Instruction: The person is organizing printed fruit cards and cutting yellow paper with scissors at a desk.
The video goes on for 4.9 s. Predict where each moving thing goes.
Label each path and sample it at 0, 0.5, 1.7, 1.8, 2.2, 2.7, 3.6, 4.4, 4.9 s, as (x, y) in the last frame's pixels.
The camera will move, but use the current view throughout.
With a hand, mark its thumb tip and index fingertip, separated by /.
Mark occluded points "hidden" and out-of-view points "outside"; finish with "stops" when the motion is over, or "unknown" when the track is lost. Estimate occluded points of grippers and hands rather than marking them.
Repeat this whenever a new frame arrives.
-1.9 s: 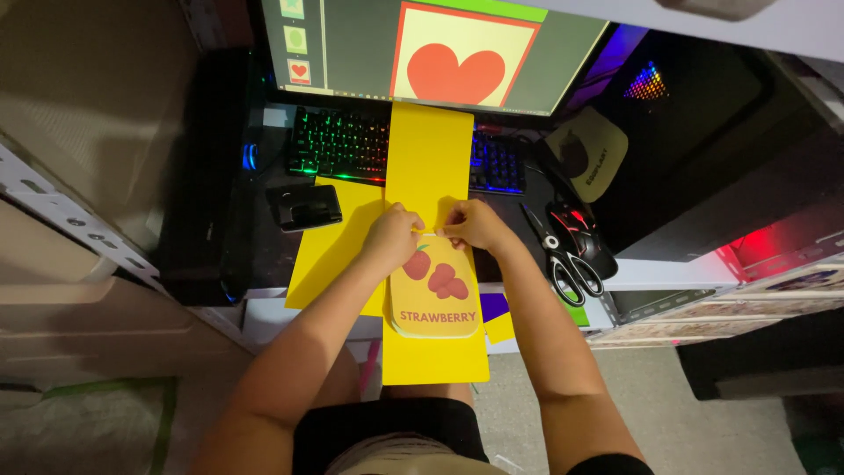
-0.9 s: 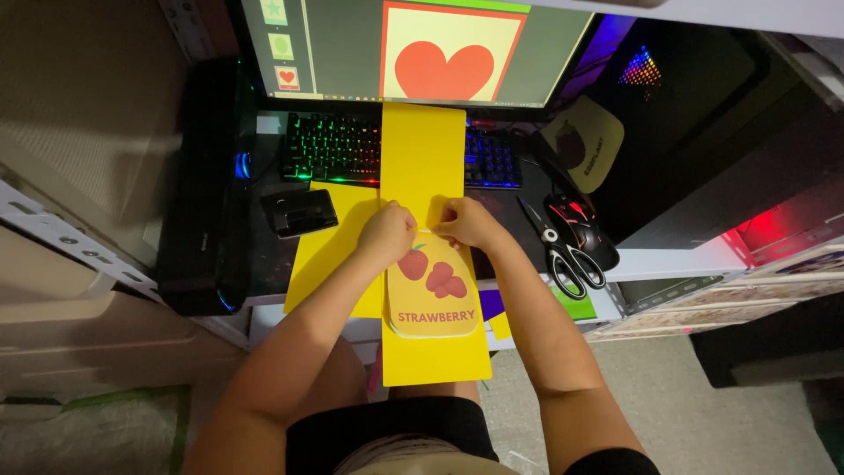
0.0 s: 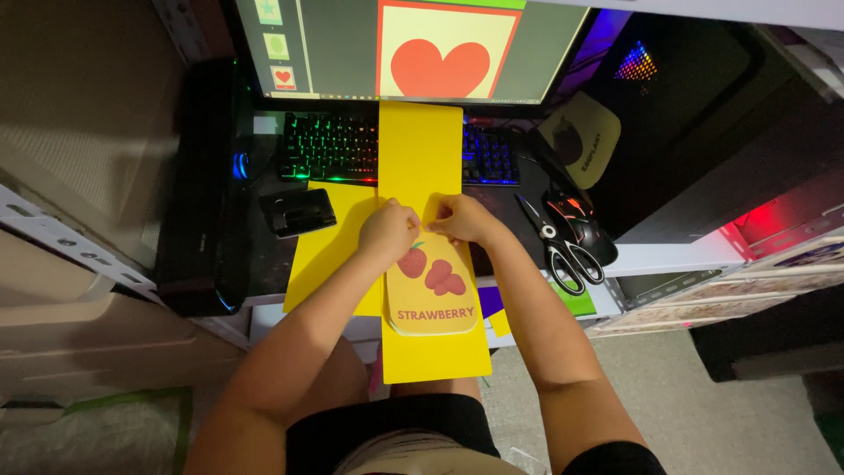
left hand: (413, 230)/(417, 228) (406, 238)/(406, 204) (411, 222)/(414, 221) (409, 222)/(414, 220) (417, 223)/(420, 226) (424, 223)/(418, 223) (424, 230)/(410, 214) (412, 215)/(417, 219) (416, 243)/(417, 243)

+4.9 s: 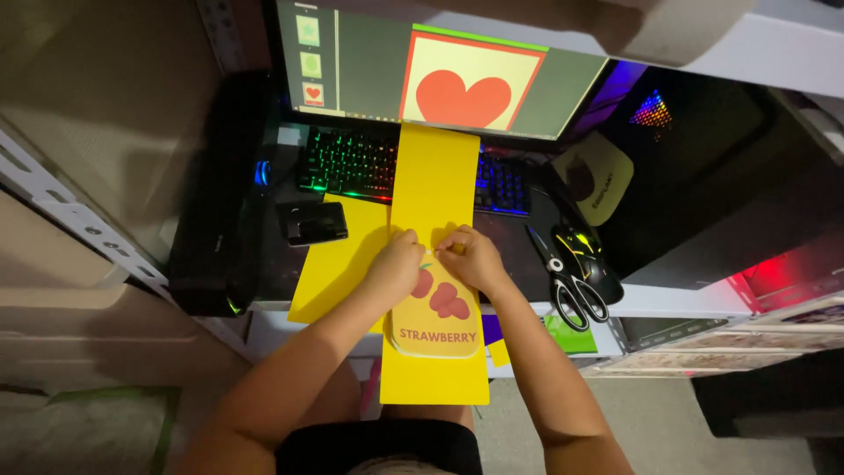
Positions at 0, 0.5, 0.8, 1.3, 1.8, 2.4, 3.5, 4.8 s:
yellow booklet of fruit cards: (435, 297) (433, 289) (436, 292) (430, 314) (422, 317) (421, 333) (416, 274) (400, 297)
left hand: (414, 263)/(415, 263) (414, 250)/(390, 210) (408, 245)/(379, 187) (395, 238)/(392, 246) (387, 247)/(398, 240) (409, 253)/(406, 247) (424, 215)/(412, 179) (432, 238)/(438, 237)
right hand: (438, 253)/(439, 248) (459, 246)/(455, 234) (503, 308)/(499, 307) (457, 347)/(458, 324) (455, 358)/(453, 339) (455, 264)/(458, 256) (477, 252)/(477, 245) (474, 273)/(461, 253)

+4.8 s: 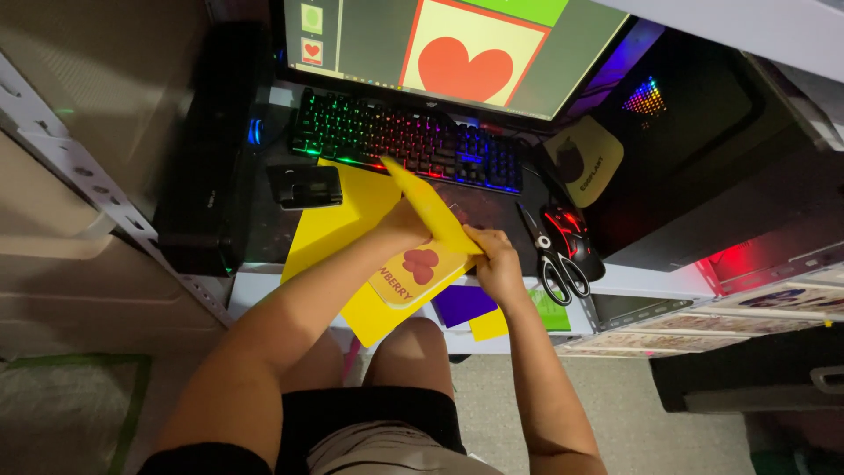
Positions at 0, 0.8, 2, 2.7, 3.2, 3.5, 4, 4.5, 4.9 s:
yellow booklet of fruit cards: (402, 270) (405, 274) (416, 286) (418, 306) (446, 327) (439, 340) (408, 299) (422, 274) (434, 282)
left hand: (435, 214)/(441, 213) (467, 252)/(472, 229) (480, 293)/(469, 235) (446, 235)/(442, 235) (462, 298)/(461, 287) (452, 308)/(453, 299) (392, 223)/(389, 220) (357, 249)/(359, 244) (360, 268)/(364, 263)
right hand: (476, 249)/(466, 229) (485, 258)/(466, 237) (435, 301)/(427, 305) (473, 308)/(462, 306) (485, 315)/(482, 300) (480, 317)/(477, 304) (447, 315)/(444, 306) (491, 300)/(483, 282) (506, 305)/(492, 285)

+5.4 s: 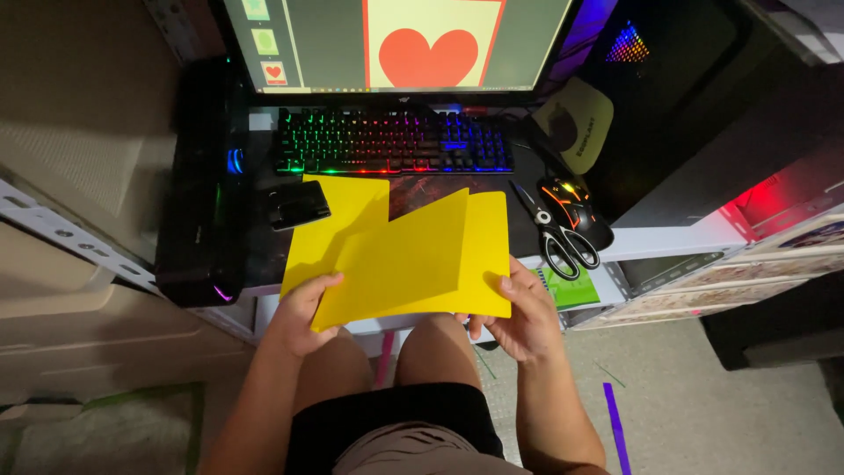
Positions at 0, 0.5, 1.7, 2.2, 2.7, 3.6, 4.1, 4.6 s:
yellow booklet of fruit cards: (413, 264) (411, 266) (433, 284) (420, 279) (427, 270) (436, 266) (422, 282) (406, 279)
left hand: (337, 327)/(335, 269) (335, 323)/(327, 267) (353, 314)/(345, 293) (345, 295)/(342, 270) (360, 296)/(356, 269) (369, 300)/(359, 281) (359, 305)/(349, 283) (346, 301)/(336, 286)
right hand: (500, 279)/(473, 257) (478, 299)/(450, 262) (479, 293)/(482, 275) (475, 293)/(475, 275) (471, 290)/(472, 268) (483, 288)/(487, 272) (490, 302)/(495, 290) (482, 308)/(482, 288)

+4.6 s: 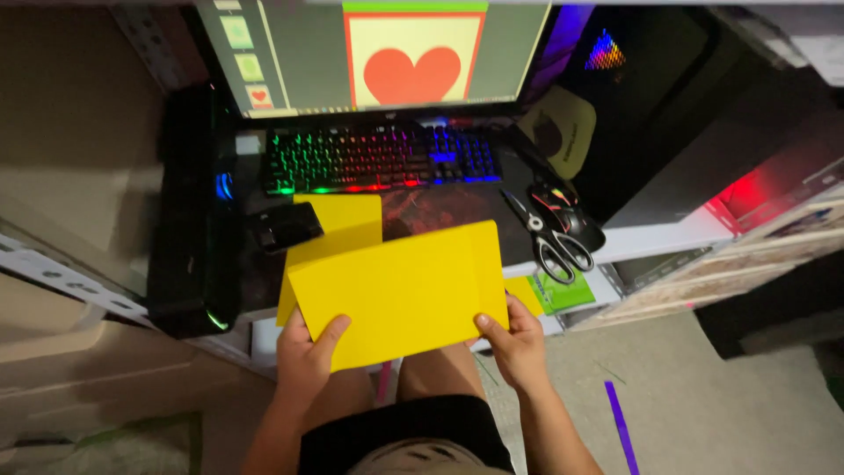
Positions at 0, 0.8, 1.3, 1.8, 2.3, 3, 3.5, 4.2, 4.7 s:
yellow booklet of fruit cards: (402, 294) (399, 293) (417, 297) (433, 311) (399, 274) (341, 273) (322, 255) (303, 267) (307, 275)
black and white scissors: (543, 237) (543, 237) (543, 237) (543, 237) (543, 237) (547, 237) (511, 323) (434, 351) (434, 347)
left hand: (342, 321)/(332, 306) (346, 309)/(339, 297) (362, 328)/(349, 300) (362, 337)/(346, 326) (388, 347)/(397, 324) (367, 313)/(352, 291) (363, 294)/(358, 292) (364, 298)/(351, 285) (368, 304)/(360, 294)
right hand: (480, 318)/(479, 298) (471, 310)/(471, 292) (465, 311)/(465, 287) (478, 317)/(482, 293) (457, 308)/(462, 283) (561, 263)/(567, 252) (488, 371)/(484, 331) (435, 404)/(406, 344) (435, 400)/(407, 342)

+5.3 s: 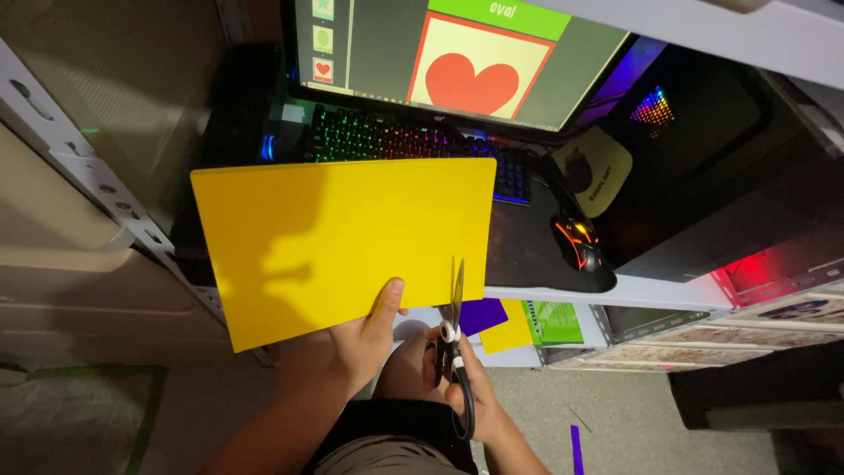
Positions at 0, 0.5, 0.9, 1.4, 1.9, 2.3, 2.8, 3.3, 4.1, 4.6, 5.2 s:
yellow booklet of fruit cards: (348, 247) (353, 243) (356, 243) (354, 243) (360, 255) (374, 262) (376, 266) (377, 276) (376, 278) stops
black and white scissors: (451, 343) (449, 344) (449, 344) (447, 345) (451, 344) (462, 339) (462, 339) (464, 337) (469, 329) stops
left hand: (398, 288)/(394, 280) (396, 287)/(390, 275) (398, 286)/(390, 274) (395, 287)/(389, 277) (397, 294)/(386, 282) (407, 305)/(401, 296) (406, 308)/(401, 303) (407, 314)/(404, 317) (401, 319)/(381, 287) (400, 322)/(385, 297) (398, 320)/(381, 287)
right hand: (453, 389)/(424, 335) (451, 387)/(424, 340) (447, 385)/(424, 341) (439, 384)/(426, 341) (441, 382)/(427, 339) (436, 364)/(437, 353) (434, 362)/(436, 342) (435, 356)/(436, 336) (445, 359)/(456, 357) (438, 354)/(459, 360) (450, 361)/(453, 352)

